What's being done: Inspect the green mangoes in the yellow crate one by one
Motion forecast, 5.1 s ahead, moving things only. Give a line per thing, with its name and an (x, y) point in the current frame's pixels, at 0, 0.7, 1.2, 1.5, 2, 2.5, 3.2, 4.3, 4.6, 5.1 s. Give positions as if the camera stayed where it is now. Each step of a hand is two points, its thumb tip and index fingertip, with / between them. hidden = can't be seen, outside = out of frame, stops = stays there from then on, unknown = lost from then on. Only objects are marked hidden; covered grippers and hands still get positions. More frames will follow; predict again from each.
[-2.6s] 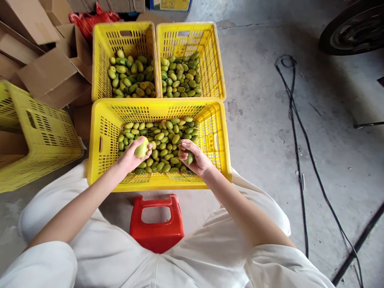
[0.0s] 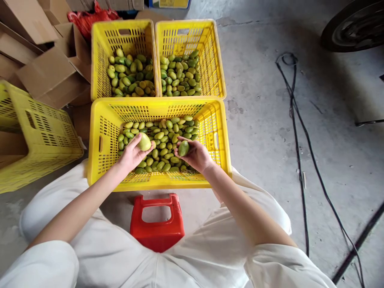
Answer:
yellow-green mango: (144, 142) (141, 149) (142, 153) (140, 150) (142, 145) (146, 146) (141, 148) (148, 143) (140, 148) (143, 145)
green mango: (184, 148) (186, 151) (189, 153) (187, 154) (181, 144) (193, 147) (192, 148) (187, 145) (181, 143) (190, 147)
left hand: (145, 131)/(142, 134) (146, 133)/(146, 141) (152, 146)/(149, 141) (147, 137)/(146, 141) (147, 136)/(143, 136) (142, 138)/(151, 135) (150, 137)/(145, 137) (147, 136)/(150, 133) (146, 138)/(144, 138) (139, 139)/(146, 131)
right hand: (183, 137)/(180, 137) (177, 135)/(182, 146) (178, 143)/(187, 140) (178, 137)/(177, 138) (180, 141)/(180, 132) (188, 126)/(190, 139) (186, 135)/(190, 137) (189, 131)/(185, 131) (181, 137)/(183, 131) (188, 133)/(186, 132)

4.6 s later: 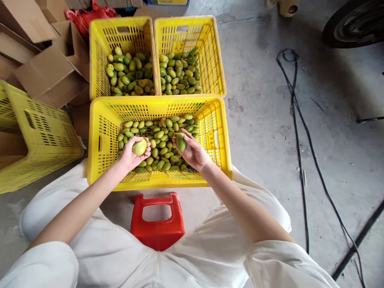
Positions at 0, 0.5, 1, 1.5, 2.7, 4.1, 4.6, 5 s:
yellow-green mango: (140, 147) (142, 144) (140, 148) (150, 145) (151, 143) (144, 154) (154, 151) (149, 150)
green mango: (181, 142) (190, 146) (187, 143) (184, 139) (186, 138) (188, 152) (180, 148) (187, 154)
left hand: (145, 137)/(144, 138) (139, 138)/(145, 131) (142, 139)/(142, 138) (151, 138)/(152, 136) (150, 137)/(152, 137) (154, 146)/(146, 144) (156, 145)/(157, 142) (160, 156)/(154, 147)
right hand: (180, 136)/(183, 130) (188, 132)/(185, 131) (186, 135)/(186, 130) (183, 134)/(185, 133) (184, 133)/(190, 132) (176, 143)/(181, 138) (178, 137)/(180, 138) (173, 145)/(179, 143)

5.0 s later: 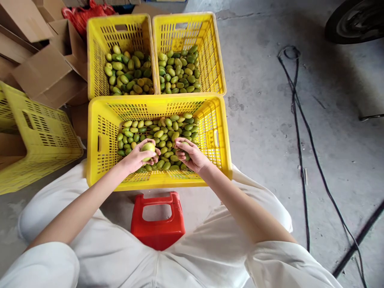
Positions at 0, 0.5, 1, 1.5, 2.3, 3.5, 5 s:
yellow-green mango: (148, 150) (154, 148) (145, 148) (142, 147) (147, 146) (151, 148) (146, 138)
green mango: (186, 154) (177, 147) (185, 151) (186, 151) (179, 147) (182, 150) (178, 149)
left hand: (159, 156)/(153, 147) (155, 144)/(153, 141) (148, 140)/(148, 139) (151, 148)/(146, 142) (156, 140)/(150, 141) (151, 142)/(157, 140) (148, 132)/(147, 130)
right hand: (172, 144)/(178, 143) (174, 140)/(179, 139) (175, 137)/(180, 141) (176, 140)/(183, 140) (169, 140)/(176, 141) (182, 132)/(179, 138) (173, 142)/(174, 140)

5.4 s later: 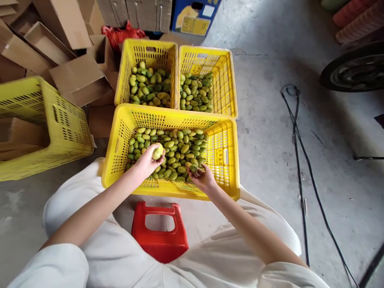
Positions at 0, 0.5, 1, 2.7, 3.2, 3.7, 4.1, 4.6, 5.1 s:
yellow-green mango: (157, 152) (150, 153) (148, 151) hidden hidden hidden hidden hidden hidden
left hand: (159, 145)/(160, 145) (153, 147)/(153, 147) (150, 144)/(149, 145) (168, 181)/(171, 172) (173, 182)/(174, 176) (163, 162)/(160, 163) (151, 163)/(146, 158) stops
right hand: (197, 163)/(196, 164) (177, 151)/(179, 149) unknown

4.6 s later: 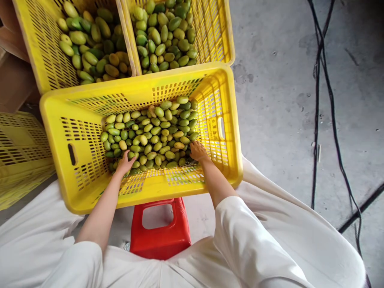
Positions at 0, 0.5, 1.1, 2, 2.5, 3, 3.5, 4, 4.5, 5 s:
pale green mango: hidden hidden (134, 160) (130, 170) (116, 171) (131, 174) (117, 177) (122, 174) (122, 173) (130, 178)
dark green mango: hidden hidden hidden (167, 168) (173, 166) (172, 172) (168, 165) (191, 166) (168, 164) (179, 169)
left hand: (136, 156)/(130, 151) (134, 159)/(129, 150) (135, 154)/(138, 154) (129, 174)/(126, 165) (115, 162)/(112, 159) (134, 163)/(128, 166) (116, 174)/(120, 166) (118, 169)/(123, 163) (125, 158)/(128, 163) (142, 181)/(133, 169)
right hand: (190, 155)/(187, 148) (187, 156)/(182, 152) (180, 153)/(184, 148) (169, 174)/(174, 161) (173, 157)/(174, 151) (158, 161)/(165, 160) (167, 172)/(174, 156) (179, 149)/(185, 155) (168, 163)/(163, 153) (155, 176)/(170, 164)

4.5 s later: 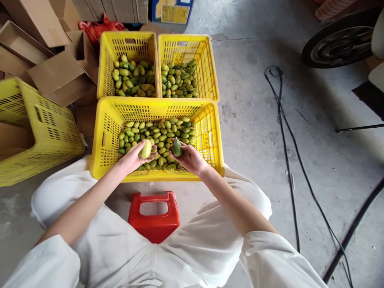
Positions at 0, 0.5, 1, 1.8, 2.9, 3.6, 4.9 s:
pale green mango: (145, 149) (149, 153) (151, 156) (152, 157) (149, 150) (150, 151) (151, 143)
dark green mango: (176, 147) (183, 153) (173, 158) (169, 160) (185, 153) (194, 145) (192, 139)
left hand: (150, 139)/(150, 143) (158, 155)/(152, 149) (156, 155)/(154, 150) (160, 158)/(155, 152) (159, 155)/(151, 148) (158, 149)/(148, 142) (150, 137)/(150, 135)
right hand: (177, 146)/(174, 140) (167, 154)/(176, 151) (167, 153)/(173, 151) (163, 167)/(167, 158) (173, 146)/(181, 144) (188, 136)/(195, 137) (190, 130)/(194, 136)

